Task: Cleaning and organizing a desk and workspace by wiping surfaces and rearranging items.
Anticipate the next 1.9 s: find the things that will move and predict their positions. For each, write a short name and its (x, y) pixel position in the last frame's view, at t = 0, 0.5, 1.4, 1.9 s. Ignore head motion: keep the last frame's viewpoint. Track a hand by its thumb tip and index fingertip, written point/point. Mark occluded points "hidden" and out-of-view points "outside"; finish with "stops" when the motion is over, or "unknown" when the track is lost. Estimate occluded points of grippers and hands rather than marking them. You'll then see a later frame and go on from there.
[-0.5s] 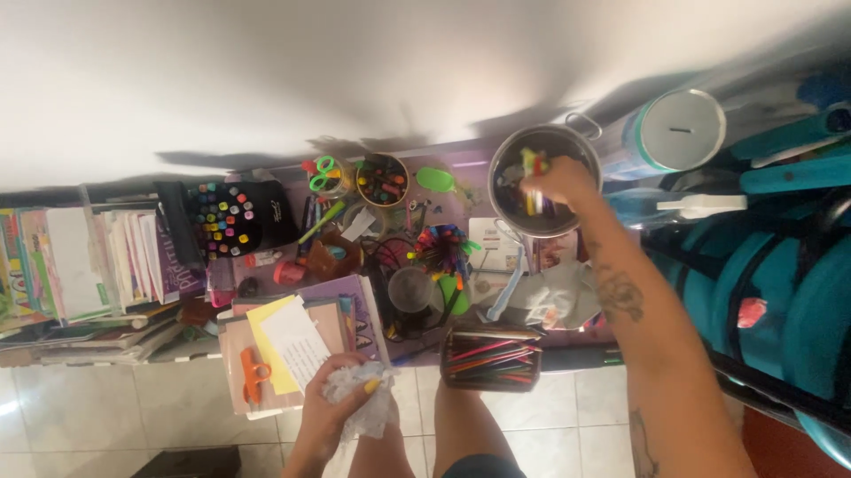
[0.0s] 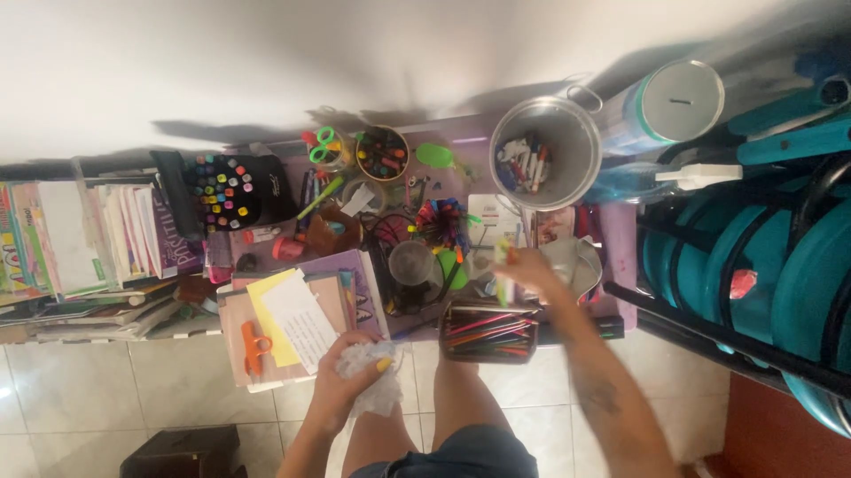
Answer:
small bunch of colored pens: (505, 270) (496, 246) stops
right hand: (496, 270)/(506, 266) (531, 195)/(539, 183) (509, 179)/(527, 164) (520, 155)/(531, 145)

